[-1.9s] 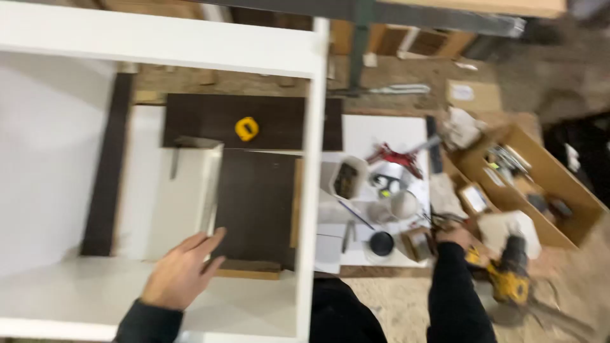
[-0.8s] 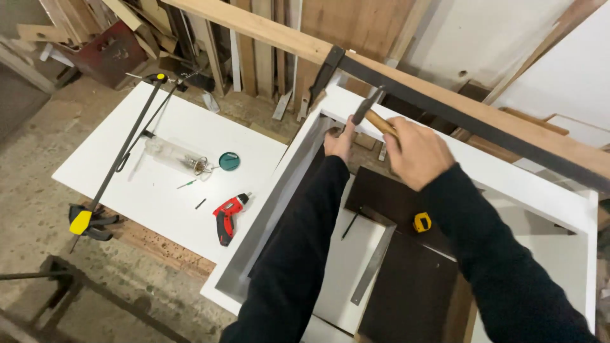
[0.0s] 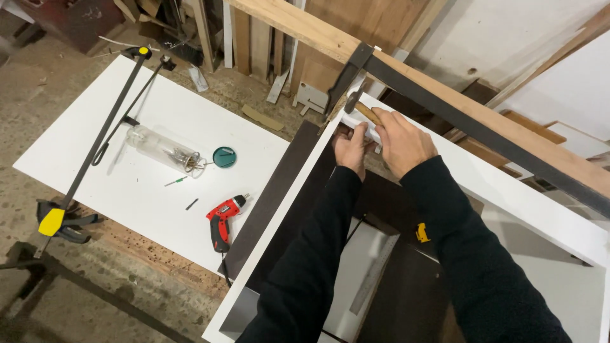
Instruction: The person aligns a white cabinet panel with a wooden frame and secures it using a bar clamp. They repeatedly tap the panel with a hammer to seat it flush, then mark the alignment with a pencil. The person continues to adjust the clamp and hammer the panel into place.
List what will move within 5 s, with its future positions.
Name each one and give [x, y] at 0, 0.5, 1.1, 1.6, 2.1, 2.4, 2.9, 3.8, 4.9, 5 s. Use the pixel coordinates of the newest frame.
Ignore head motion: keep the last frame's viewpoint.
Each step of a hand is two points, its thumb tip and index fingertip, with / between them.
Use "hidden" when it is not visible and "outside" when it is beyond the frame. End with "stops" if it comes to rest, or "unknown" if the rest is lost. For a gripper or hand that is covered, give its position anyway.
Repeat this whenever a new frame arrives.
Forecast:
wooden-handled hammer: [367, 112] [370, 113] [425, 101] [483, 169] [557, 277] [578, 285] [571, 169] [572, 175] stops
long dark steel bar clamp: [505, 145] [505, 145] [505, 145] [501, 155] [494, 148] [507, 159] [480, 155] [470, 160] [461, 153] [462, 152]
small rough wood scrap: [335, 108] [335, 108] [335, 108] [355, 104] [359, 104] [370, 106] [378, 109] [373, 107] [361, 104] [361, 104]
left hand: [365, 123]/[361, 119] [368, 123]/[367, 120] [377, 136]/[371, 149] [328, 102]/[321, 99] [331, 101]/[319, 101] [331, 105]/[318, 103] [327, 105]/[316, 103] [321, 103]/[309, 101] [315, 98]/[300, 94] [315, 97]/[302, 93]
right hand: [377, 129]/[375, 110] [380, 129]/[378, 111] [430, 119]/[434, 99] [486, 185]/[493, 168] [549, 285]/[554, 280] [570, 297]/[590, 294] [573, 180]/[588, 168] outside [558, 272]/[531, 260] [562, 270]/[536, 258]

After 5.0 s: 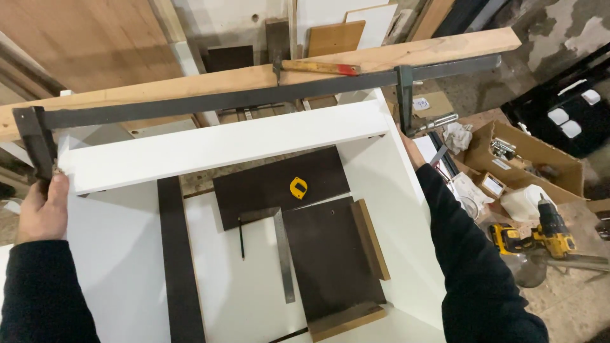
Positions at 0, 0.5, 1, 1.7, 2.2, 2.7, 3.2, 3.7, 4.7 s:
wooden-handled hammer: [313, 67] [313, 67] [313, 67] [303, 66] [301, 46] [307, 39] [315, 243] [321, 239] [321, 239]
long dark steel bar clamp: [282, 92] [281, 94] [282, 94] [274, 94] [253, 95] [262, 95] [279, 93] stops
small rough wood scrap: [56, 171] [56, 172] [61, 170] [63, 175] [75, 172] [78, 169] [75, 169] [65, 171] [60, 184]
left hand: [61, 177]/[56, 179] [63, 177]/[57, 183] [63, 173]/[61, 172] [66, 179]/[72, 176] [79, 175]/[77, 178] [81, 174]/[83, 180] [79, 173]/[78, 179] [72, 177]/[65, 181] [77, 182]/[62, 179]
right hand: [398, 128]/[384, 132] [393, 141]/[395, 122] [403, 123]/[383, 133] [294, 75]/[303, 55] [291, 53]/[313, 55] [303, 47]/[315, 39] [306, 249]/[309, 244] [399, 139]/[406, 149] [393, 128]/[378, 132]

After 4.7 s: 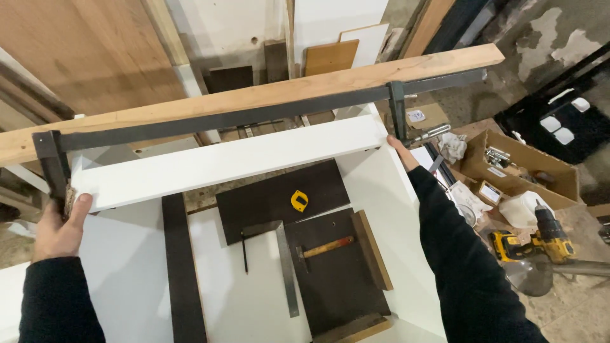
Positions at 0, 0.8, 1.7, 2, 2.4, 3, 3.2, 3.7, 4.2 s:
long dark steel bar clamp: [281, 111] [282, 109] [282, 106] [283, 106] [288, 106] [297, 103] [297, 103] [298, 104] [274, 108]
small rough wood scrap: [70, 200] [67, 200] [64, 198] [63, 197] [69, 195] [76, 194] [75, 195] [77, 191] [57, 204]
left hand: [86, 198]/[71, 196] [84, 198]/[66, 193] [83, 196]/[66, 198] [77, 195]/[63, 198] [82, 194]/[69, 201] [94, 192]/[82, 194] [93, 192]/[82, 195] [97, 189]/[82, 193] [76, 204]/[54, 213]
right hand: [390, 137]/[376, 142] [387, 136]/[376, 143] [387, 133]/[377, 145] [388, 134]/[377, 145] [392, 135]/[383, 149] [398, 129]/[388, 139] [397, 129]/[388, 138] [399, 130]/[393, 139] [394, 133]/[378, 140]

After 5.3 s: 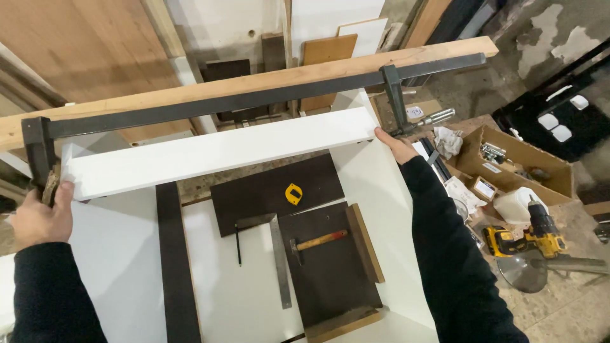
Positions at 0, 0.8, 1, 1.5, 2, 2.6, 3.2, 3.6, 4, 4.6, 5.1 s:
long dark steel bar clamp: [272, 95] [279, 95] [278, 95] [278, 90] [273, 92] [272, 90] [269, 92] [275, 87] [280, 90] [279, 88] [285, 87]
small rough wood scrap: [51, 186] [53, 185] [51, 185] [51, 185] [51, 185] [51, 185] [51, 185] [58, 179] [63, 175] [72, 181] [68, 175]
small flat wood block: hidden [378, 110] [375, 108] [378, 107] [376, 109] [374, 105] [376, 104] [381, 101] [385, 98] [390, 95] [390, 95]
left hand: [66, 191]/[48, 199] [70, 187]/[51, 200] [69, 189]/[47, 199] [186, 114]/[156, 90] [259, 110]/[253, 73] [258, 108]/[252, 75] [263, 111]/[255, 74] [184, 120]/[160, 83] [56, 170]/[56, 170] [67, 172]/[66, 159] [65, 170]/[69, 157]
right hand: [379, 129]/[373, 136] [381, 122]/[377, 142] [380, 122]/[379, 141] [378, 121]/[375, 139] [378, 125]/[379, 140] [380, 118]/[384, 137] [380, 118]/[376, 136] [383, 121]/[390, 113] [392, 111]/[396, 119] [397, 114]/[403, 126] [395, 112]/[405, 121]

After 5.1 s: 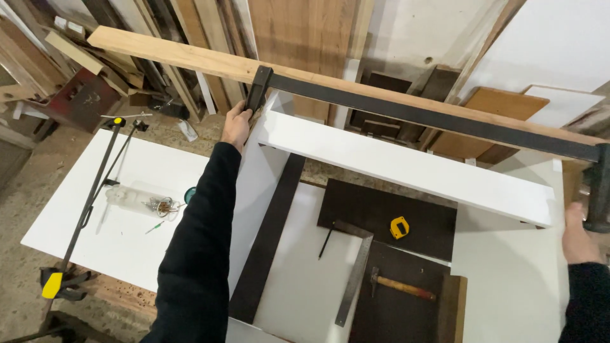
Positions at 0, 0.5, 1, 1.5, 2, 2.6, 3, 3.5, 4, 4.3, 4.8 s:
long dark steel bar clamp: [462, 124] [451, 128] [442, 126] [458, 122] [473, 126] [493, 129] [483, 130] [482, 129] [480, 123] [471, 127] [476, 125]
small flat wood block: [574, 183] hidden hidden hidden [602, 214] [596, 217] [597, 220] [594, 217] [602, 210] [599, 216] [597, 215]
left hand: [250, 110]/[256, 102] [243, 109]/[247, 98] [230, 109]/[233, 102] [526, 247]/[525, 234] [547, 230]/[558, 174] [540, 226]/[544, 165] [536, 227]/[555, 174] stops
right hand: [572, 205]/[575, 219] [567, 210]/[558, 229] [584, 211]/[552, 209] [594, 204]/[538, 201] [597, 217]/[519, 203] outside/[590, 223] [604, 234]/outside [602, 228]/outside [585, 229]/[609, 214] [575, 227]/[597, 223] [580, 228]/[599, 218]

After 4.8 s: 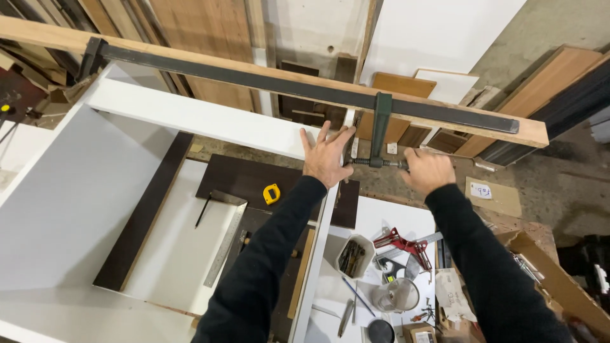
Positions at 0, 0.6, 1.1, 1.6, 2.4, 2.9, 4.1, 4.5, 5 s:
left hand: [348, 170]/[352, 128] [351, 171]/[353, 130] [350, 170]/[352, 129] [351, 170]/[352, 129] [355, 168]/[353, 128] [186, 141]/[178, 123] [124, 131]/[124, 105] [118, 123]/[122, 110] [121, 126]/[117, 109]
right hand: [394, 174]/[411, 165] [397, 169]/[411, 161] [395, 168]/[409, 157] [395, 167]/[412, 161] [393, 172]/[412, 162] [355, 171]/[372, 153] [348, 182]/[368, 154] [369, 177]/[380, 160] [367, 176]/[379, 161]

